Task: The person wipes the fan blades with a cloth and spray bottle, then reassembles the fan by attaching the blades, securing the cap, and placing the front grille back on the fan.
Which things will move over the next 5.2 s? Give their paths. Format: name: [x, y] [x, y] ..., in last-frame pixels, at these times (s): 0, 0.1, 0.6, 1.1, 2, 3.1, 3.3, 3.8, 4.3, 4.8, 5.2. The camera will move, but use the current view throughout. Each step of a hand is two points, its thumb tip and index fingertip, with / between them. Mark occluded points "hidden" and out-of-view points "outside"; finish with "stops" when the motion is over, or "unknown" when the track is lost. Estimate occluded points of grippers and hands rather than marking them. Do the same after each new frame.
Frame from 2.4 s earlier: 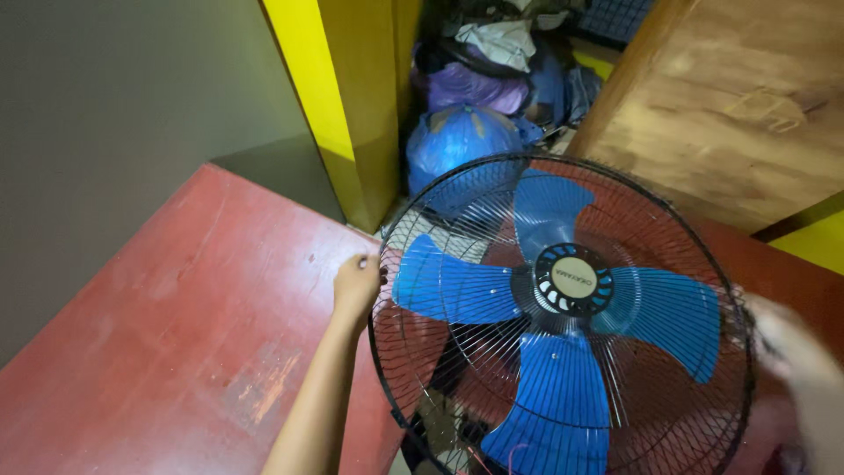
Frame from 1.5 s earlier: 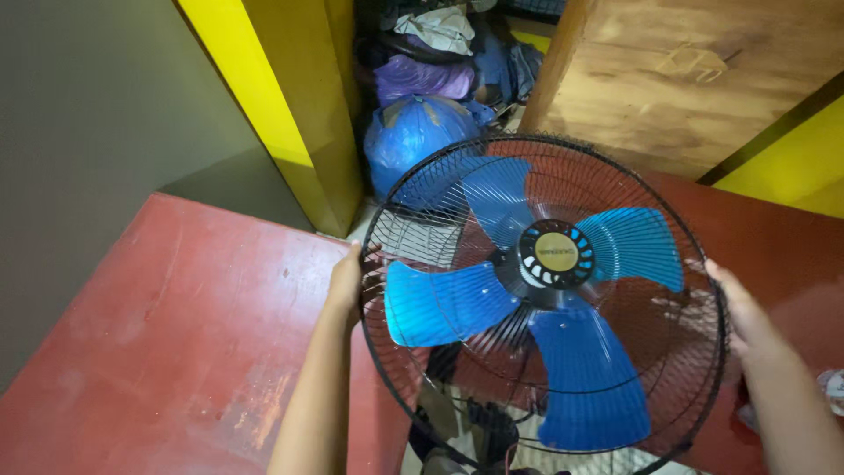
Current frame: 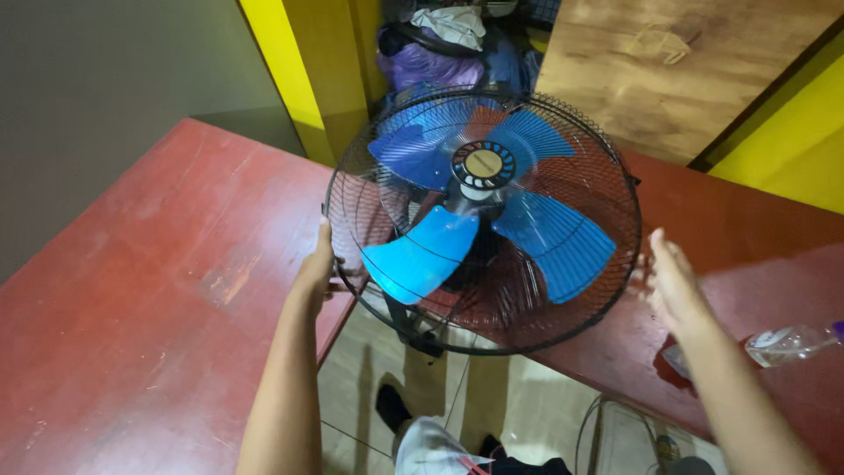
black stand fan with blue blades: [480, 201] [480, 201] [497, 225] [504, 211] [422, 412] outside outside outside outside outside outside
left hand: [325, 229]/[344, 261] [318, 215]/[334, 250] [348, 179]/[347, 218] [351, 187]/[334, 214] outside outside outside outside outside outside outside
right hand: [659, 233]/[642, 243] [669, 208]/[652, 222] [646, 186]/[622, 218] [649, 169]/[620, 194] [482, 207]/[458, 226] outside outside outside outside [293, 462]/outside [280, 461]/outside

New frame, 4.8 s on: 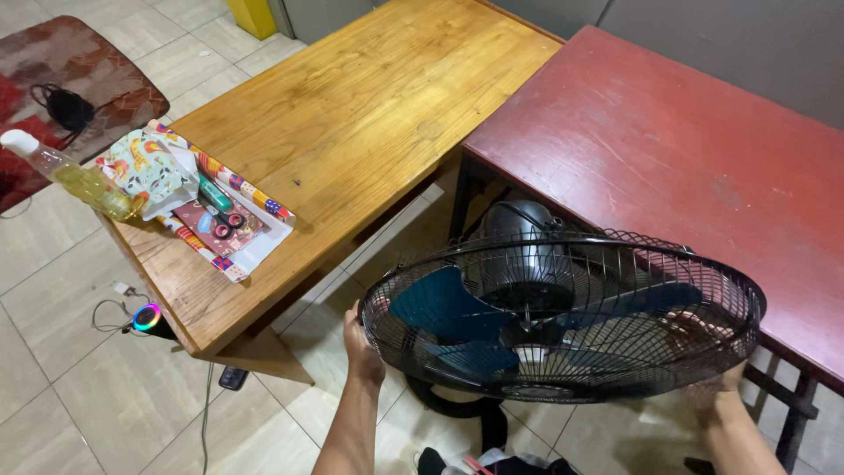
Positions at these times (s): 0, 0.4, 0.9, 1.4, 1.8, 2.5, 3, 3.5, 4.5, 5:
black stand fan with blue blades: [534, 332] [544, 321] [541, 295] [542, 278] [542, 275] [541, 306] [557, 325] [536, 341] [535, 337] [517, 322]
left hand: [377, 307]/[379, 301] [362, 291]/[380, 285] [359, 270]/[379, 268] [361, 259]/[378, 257] [366, 252]/[383, 250] [364, 278]/[382, 276] [387, 300]/[396, 293] [385, 330]/[388, 316] [373, 323]/[391, 311] [441, 365]/[445, 372]
right hand: [734, 320]/[696, 311] [765, 311]/[706, 295] [734, 281]/[702, 275] [738, 254]/[704, 254] [743, 246]/[705, 250] [731, 296]/[697, 291] [740, 311]/[708, 306] [728, 329]/[696, 314] [710, 340]/[691, 336] [758, 395]/[736, 368]

